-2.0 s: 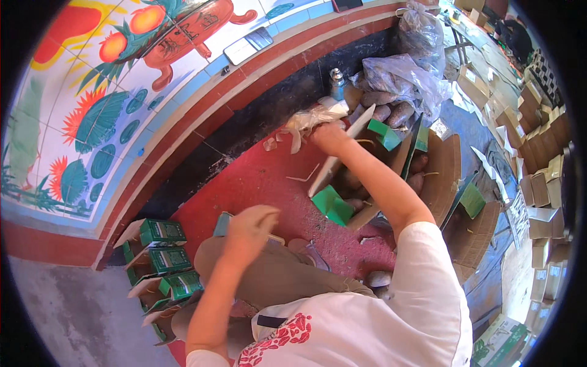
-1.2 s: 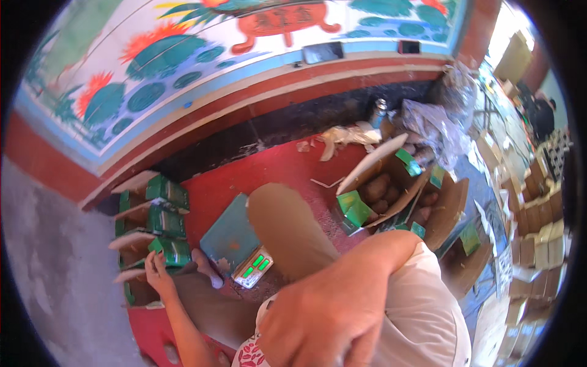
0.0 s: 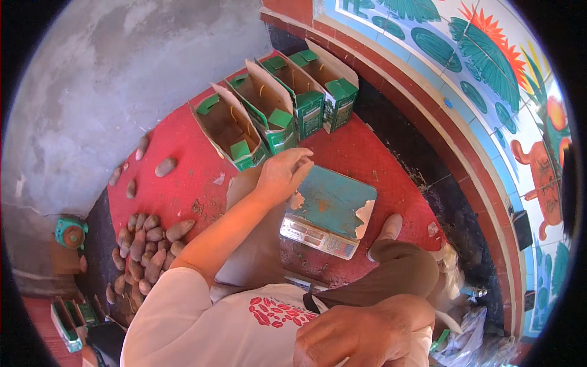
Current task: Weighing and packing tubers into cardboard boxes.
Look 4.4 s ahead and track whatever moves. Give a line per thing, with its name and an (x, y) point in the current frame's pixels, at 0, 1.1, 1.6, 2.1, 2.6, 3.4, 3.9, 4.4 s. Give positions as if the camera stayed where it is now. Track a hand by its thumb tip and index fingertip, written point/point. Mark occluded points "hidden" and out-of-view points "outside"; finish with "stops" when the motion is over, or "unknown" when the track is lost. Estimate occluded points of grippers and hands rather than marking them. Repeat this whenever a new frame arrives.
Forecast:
green and white cardboard box: (229, 131) (228, 135) (202, 169) (179, 174) (241, 56) (325, 175) (342, 180) (328, 187)
left hand: (312, 166)/(311, 155) (216, 160)/(216, 158) (200, 181)/(200, 183) (141, 133)/(137, 134) (222, 54)/(221, 46) (378, 192)/(377, 190) (339, 200)/(332, 190) (328, 196)/(326, 194)
right hand: outside (340, 248)/(336, 246) (335, 231)/(332, 231) (352, 207)/(349, 209) (416, 164)/(418, 147) (407, 166)/(406, 171) (384, 177)/(392, 170) (344, 206)/(348, 196)

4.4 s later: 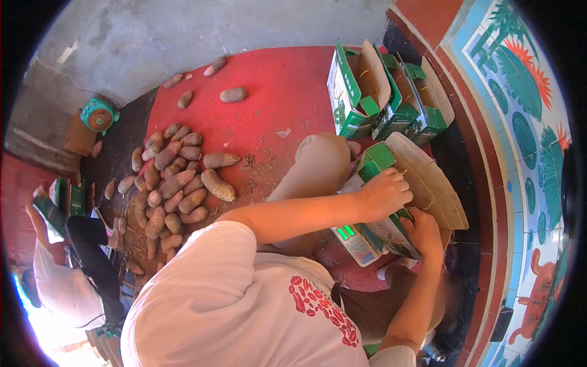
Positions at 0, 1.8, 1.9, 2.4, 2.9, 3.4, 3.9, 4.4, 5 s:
green and white cardboard box: (404, 197) (422, 206) (418, 203) (413, 207) (408, 200) (410, 199) (417, 206) stops
large thick yellowish tuber: (217, 185) (219, 191) (218, 194) (242, 206) (247, 171) (306, 118) (439, 176) (414, 209) hidden
left hand: (402, 205)/(402, 202) (238, 199)/(229, 200) (230, 203)/(222, 207) (249, 218)/(247, 220) (244, 188)/(247, 186) (279, 138)/(308, 133) (400, 183)/(420, 144) (398, 206)/(413, 189) (401, 212)/(402, 201)
right hand: (405, 220)/(410, 213) (476, 231)/(472, 237) (473, 224)/(469, 230) (467, 225)/(463, 226) (460, 225)/(459, 225) (458, 231)/(459, 231) (434, 238)/(438, 233) (410, 241)/(413, 237) (417, 245)/(421, 240)

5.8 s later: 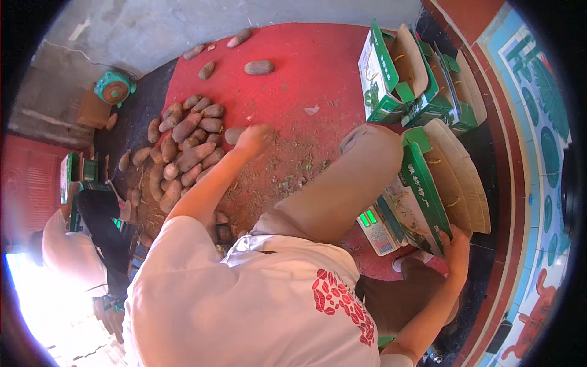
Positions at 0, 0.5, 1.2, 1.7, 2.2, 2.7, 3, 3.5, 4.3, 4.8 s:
green and white cardboard box: (433, 188) (434, 190) (437, 193) (439, 196) (433, 189) (434, 190) (435, 202) (437, 194) (437, 198) (434, 193)
pinkish tuber: hidden (211, 217) (222, 219) (217, 221) (269, 137) (430, 107) (461, 168) (434, 198) hidden hidden
left hand: (271, 138)/(273, 134) (223, 240)/(224, 228) (221, 224)/(218, 209) (235, 239)/(233, 225) (277, 148)/(264, 130) (432, 139)/(431, 88) (450, 187)/(464, 154) (436, 194)/(432, 186) (245, 194)/(244, 190) (228, 241)/(228, 231)
right hand: (446, 234)/(448, 229) (450, 231)/(452, 225) (453, 229)/(458, 225) (453, 230)/(459, 227) (444, 229)/(450, 226) (435, 234)/(440, 232) (432, 236)/(436, 234) (433, 235)/(438, 234) (441, 239)/(446, 234) (442, 232)/(448, 230)

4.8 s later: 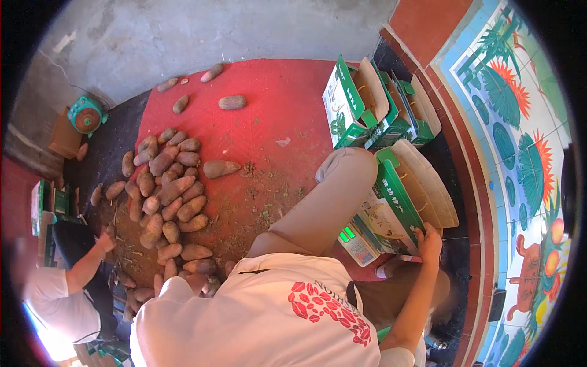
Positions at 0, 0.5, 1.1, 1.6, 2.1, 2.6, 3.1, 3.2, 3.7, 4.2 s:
long brown tuber with pink tip: (200, 266) (200, 266) (199, 266) (239, 217) (243, 218) (250, 172) (400, 147) (419, 163) (420, 211) (421, 218)
left hand: (213, 274)/(211, 264) (229, 278)/(227, 266) (224, 268)/(223, 255) (239, 224)/(237, 203) (243, 228)/(244, 209) (257, 181)/(241, 165) (391, 160)/(384, 122) (407, 174)/(408, 139) (411, 221)/(425, 199) (411, 210)/(416, 203)
right hand: (419, 230)/(423, 227) (422, 228)/(426, 225) (419, 228)/(423, 225) (415, 233)/(419, 228) (414, 236)/(418, 231) (411, 236)/(415, 230) stops

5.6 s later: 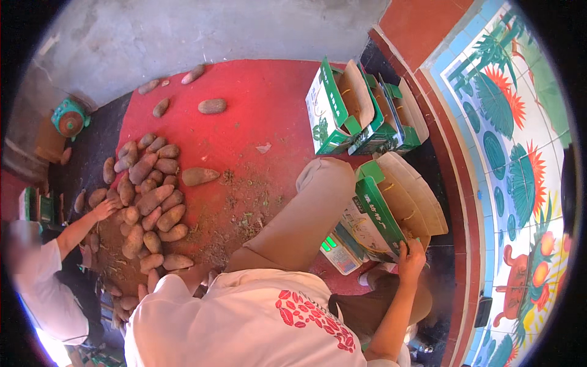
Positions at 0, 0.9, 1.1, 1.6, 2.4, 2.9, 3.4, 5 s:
small brown tuber: hidden hidden hidden (209, 282) (223, 222) (231, 222) (236, 152) hidden
left hand: (216, 260)/(214, 252) (228, 277)/(225, 268) (229, 276)/(226, 266) (225, 272)/(222, 261) (234, 234)/(218, 217) (234, 237)/(225, 213) (238, 163)/(223, 149) (370, 201)/(375, 195)
right hand: (406, 243)/(408, 242) (413, 239)/(418, 238) (412, 240)/(419, 239) (413, 239)/(419, 237) (410, 238)/(414, 239) (407, 240)/(411, 240) (390, 248)/(395, 249) (393, 245)/(398, 246)

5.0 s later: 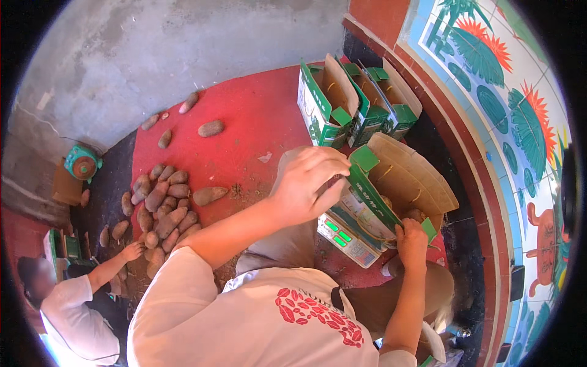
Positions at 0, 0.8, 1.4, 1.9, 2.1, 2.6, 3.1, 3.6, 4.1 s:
left hand: (344, 182)/(346, 174) (307, 287)/(317, 293) (325, 311)/(339, 298) (328, 336)/(354, 305) (287, 358)/(369, 299) (272, 366)/(378, 291) outside/(374, 288) (272, 366)/(370, 297) (343, 322)/(349, 305)

